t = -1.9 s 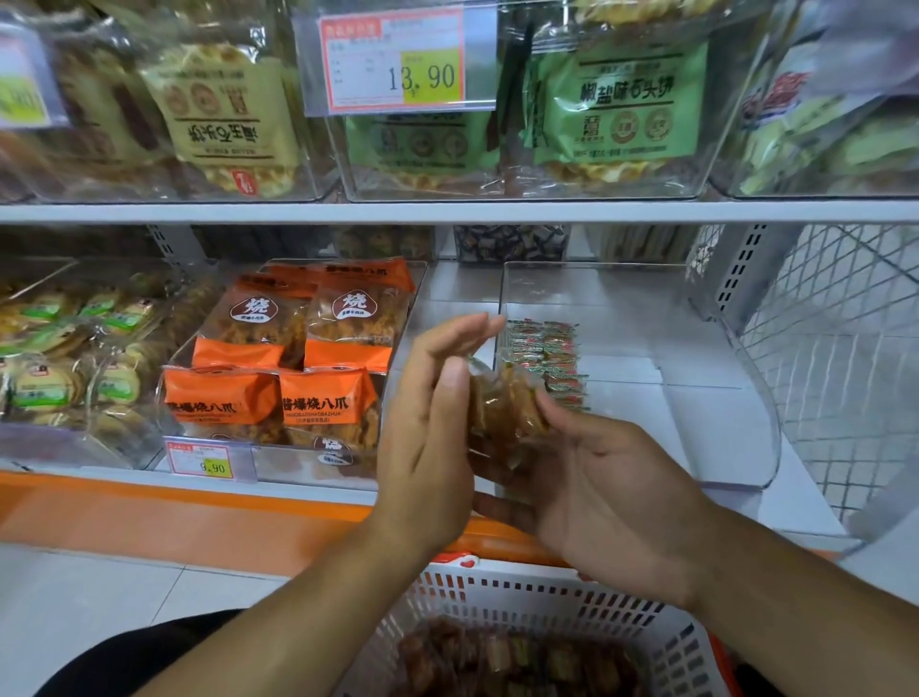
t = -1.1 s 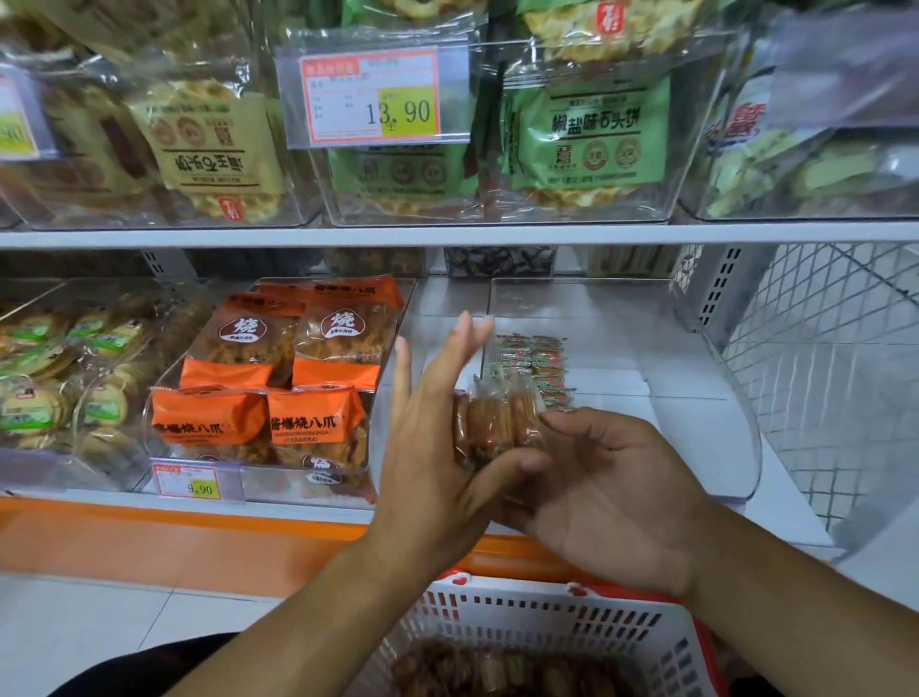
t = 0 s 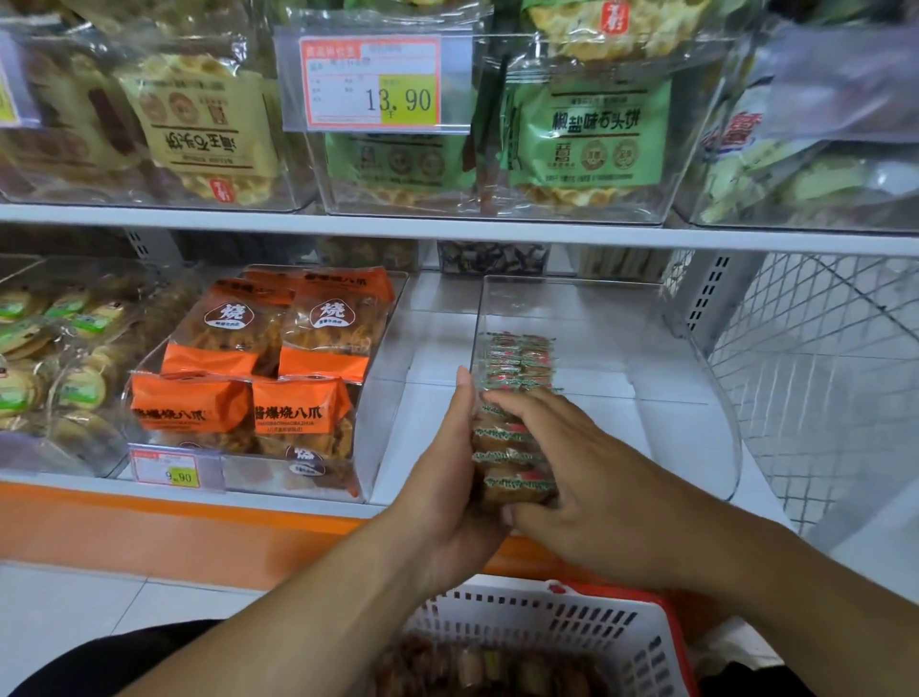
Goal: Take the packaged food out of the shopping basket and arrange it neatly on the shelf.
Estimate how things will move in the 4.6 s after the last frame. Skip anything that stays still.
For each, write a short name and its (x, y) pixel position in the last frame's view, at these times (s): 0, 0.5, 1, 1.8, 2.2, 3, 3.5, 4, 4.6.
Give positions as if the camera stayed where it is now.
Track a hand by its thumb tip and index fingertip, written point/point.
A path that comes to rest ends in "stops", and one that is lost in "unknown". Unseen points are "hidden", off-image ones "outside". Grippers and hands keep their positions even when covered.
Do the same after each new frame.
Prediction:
stack of small wrapped cakes: (513, 453) (584, 370) (572, 363) (566, 365) (567, 357) stops
small wrapped cakes with yellow labels: hidden hidden hidden hidden hidden hidden hidden outside (540, 497)
left hand: (468, 368)/(552, 409) (578, 494)/(582, 417) (567, 514)/(572, 416) (554, 497)/(570, 422) (559, 516)/(573, 487) unknown
right hand: (499, 504)/(473, 386) (577, 389)/(593, 350) (573, 372)/(598, 329) (567, 381)/(591, 342) (601, 365)/(583, 337) outside outside outside (514, 482)/(512, 482)

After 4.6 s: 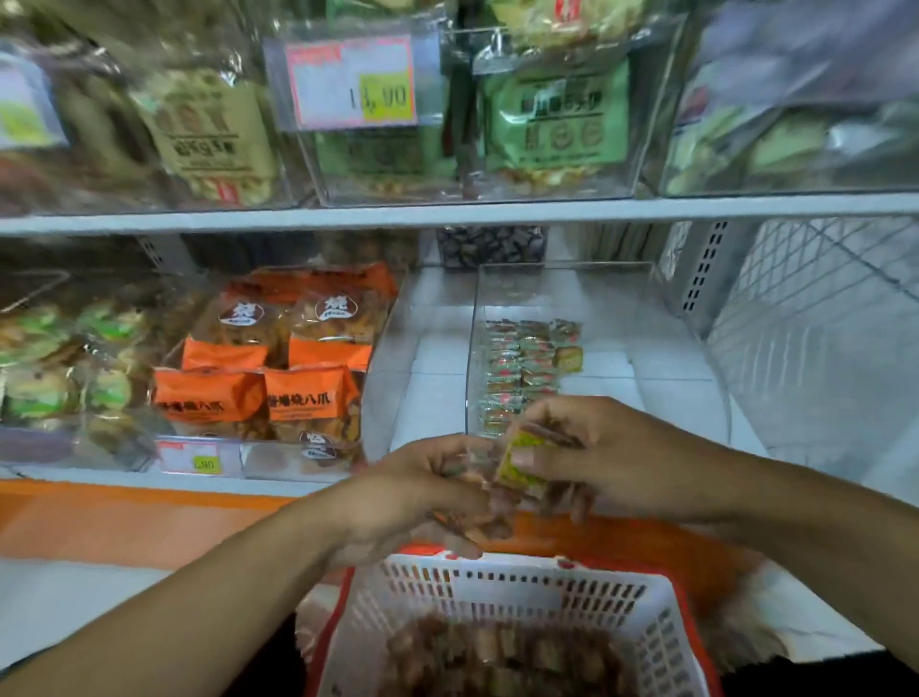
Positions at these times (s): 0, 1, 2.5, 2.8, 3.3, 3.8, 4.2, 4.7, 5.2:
small wrapped cakes with yellow labels: (531, 463) (559, 345) (529, 367) (537, 374) (534, 391) (584, 363) (571, 371) (566, 357) (566, 357)
handful of small wrapped cakes: (471, 496) (496, 381) (460, 379) (467, 371) (471, 381) (512, 386) (529, 393) (489, 365) (504, 358)
left hand: (500, 517)/(516, 471) (524, 361)/(535, 359) (495, 378)/(489, 353) (502, 391)/(493, 350) (520, 398)/(507, 365) (557, 410)/(543, 378) (569, 408)/(555, 383) (534, 355)/(528, 350) (473, 326)/(524, 336)
right hand: (506, 450)/(505, 451) (563, 342)/(563, 323) (550, 357)/(522, 374) (544, 354)/(525, 354) (528, 380)/(528, 366) (582, 381)/(590, 348) (571, 377)/(592, 331) (538, 287)/(543, 300) (511, 375)/(514, 342)

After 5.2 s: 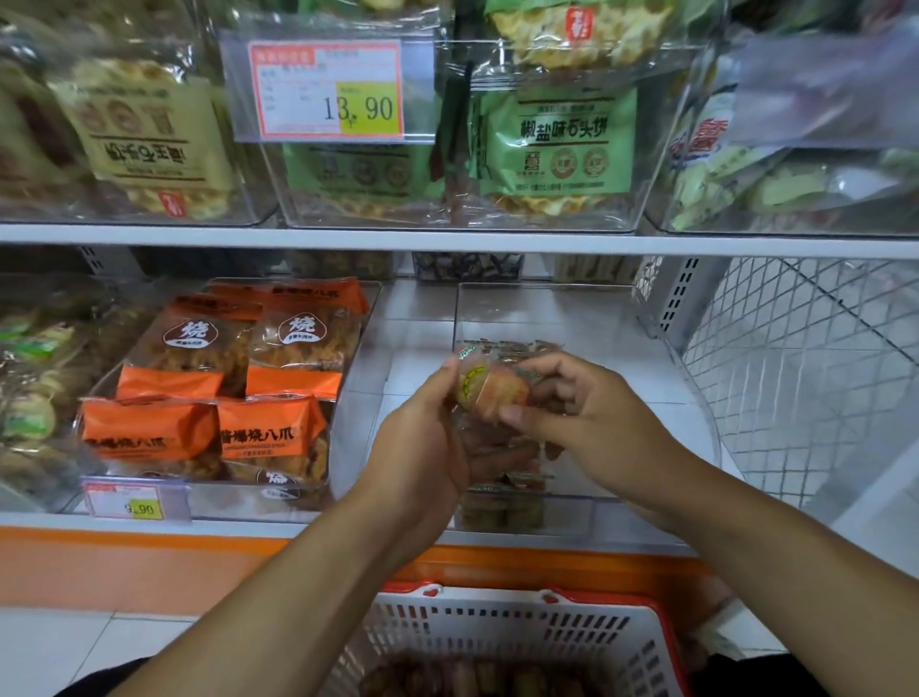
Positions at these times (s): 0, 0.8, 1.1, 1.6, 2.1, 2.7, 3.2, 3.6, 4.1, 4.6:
handful of small wrapped cakes: (491, 391) (492, 392) (496, 391) (510, 414) (515, 422) (546, 439) (556, 418) stops
left hand: (458, 356)/(512, 367) (464, 367)/(489, 365) (472, 367)/(485, 385) (487, 383)/(494, 403) (477, 429)/(487, 374) (531, 414)/(522, 379) (554, 525)/(546, 436) (552, 520)/(551, 457) (553, 523)/(550, 458) (515, 650)/(509, 623)
right hand: (499, 410)/(502, 374) (508, 406)/(518, 357) (518, 397)/(511, 357) (554, 437)/(524, 384) (552, 447)/(521, 393) (574, 472)/(546, 411) (571, 425)/(571, 362) (565, 423)/(568, 365) (555, 435)/(578, 360) (529, 498)/(513, 509)

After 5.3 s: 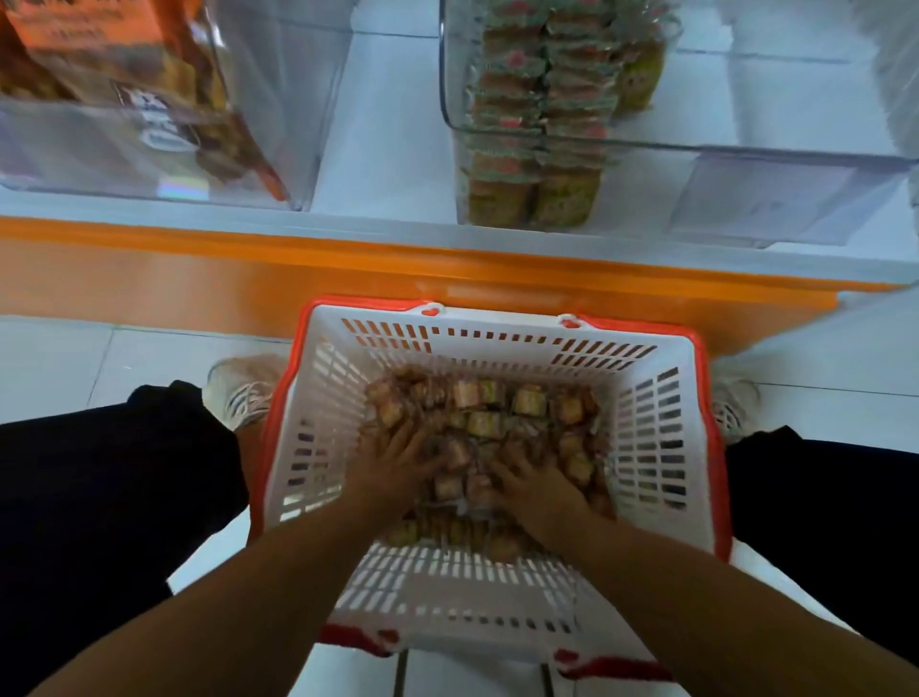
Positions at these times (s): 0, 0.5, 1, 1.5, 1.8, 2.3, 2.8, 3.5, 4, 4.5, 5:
bunch of clear-wrapped brown cakes: hidden hidden (523, 463) (517, 411) outside outside outside outside outside outside outside
handful of green-edged wrapped cakes: hidden hidden hidden (416, 436) (447, 279) outside outside outside outside outside (536, 75)
left hand: (407, 493)/(430, 482) (419, 491)/(437, 447) (404, 476)/(407, 449) (459, 434)/(461, 425) (488, 221)/(519, 248) outside unknown
right hand: (514, 503)/(484, 480) (527, 491)/(511, 461) (520, 484)/(516, 465) (522, 443)/(491, 407) unknown

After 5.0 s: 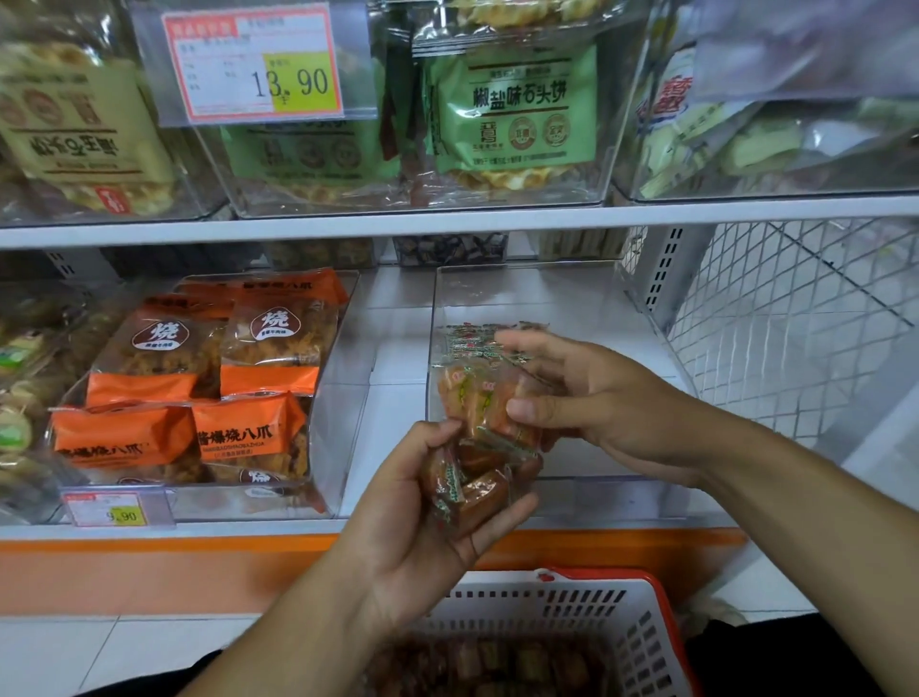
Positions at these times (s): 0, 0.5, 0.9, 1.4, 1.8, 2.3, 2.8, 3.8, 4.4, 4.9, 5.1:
bunch of clear-wrapped brown cakes: (492, 402) (501, 422) (484, 425) (465, 404) (442, 415) (464, 408) (485, 412) (490, 422) (489, 402) (572, 363) (565, 414)
handful of green-edged wrapped cakes: (472, 484) (435, 471) (455, 493) (435, 475) (418, 489) (430, 495) (445, 498) (449, 509) (467, 482) (489, 468) (495, 472)
left hand: (467, 427)/(512, 429) (492, 449)/(491, 400) (428, 395)/(493, 414) (429, 399)/(466, 399) (424, 384)/(470, 387) (442, 402)/(482, 401) (461, 416)/(492, 414) (469, 412)/(502, 412) (464, 386)/(496, 393) (483, 375)/(514, 405) (493, 379)/(522, 411)
right hand: (516, 410)/(488, 349) (514, 414)/(481, 421) (503, 414)/(494, 397) (483, 412)/(472, 366) (453, 505)/(428, 434) (481, 436)/(468, 359) (493, 427)/(488, 381) (505, 418)/(528, 399) (476, 406)/(481, 344) (556, 390)/(543, 331) (565, 426)/(547, 407)

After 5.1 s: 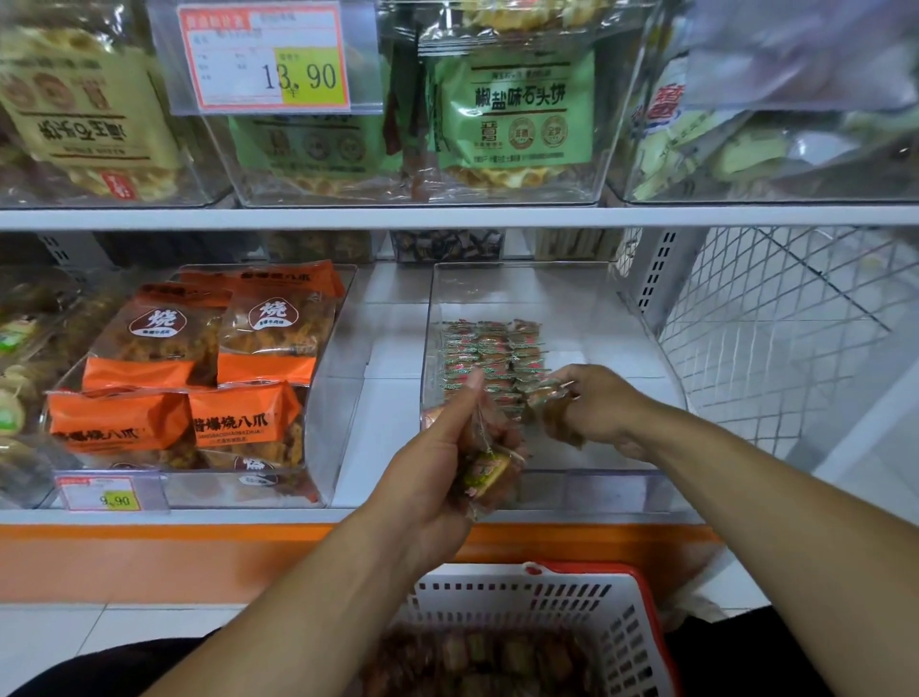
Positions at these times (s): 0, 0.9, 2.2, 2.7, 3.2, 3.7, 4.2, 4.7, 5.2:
bunch of clear-wrapped brown cakes: (556, 411) (552, 427) hidden hidden hidden (501, 446) stops
handful of green-edged wrapped cakes: (487, 463) (481, 465) (440, 410) (415, 405) (398, 380) (400, 383) (412, 414) (411, 404) (449, 440)
small yellow-label wrapped cake: hidden hidden (470, 422) (456, 427) (465, 398) (486, 384) (477, 430) (480, 386) (587, 419)
left hand: (487, 372)/(514, 405) (488, 377)/(505, 411) (432, 340)/(468, 366) (428, 358)/(450, 364) (426, 361)/(413, 341) (421, 371)/(406, 340) (449, 359)/(466, 385) (483, 419)/(458, 377) (494, 443)/(483, 415)
right hand: (556, 422)/(539, 403) (568, 431)/(572, 391) (454, 426)/(451, 395) (440, 441)/(444, 389) (489, 412)/(450, 368) (498, 395)/(489, 345) (471, 454)/(460, 390) (484, 417)/(472, 397) (585, 442)/(577, 403)

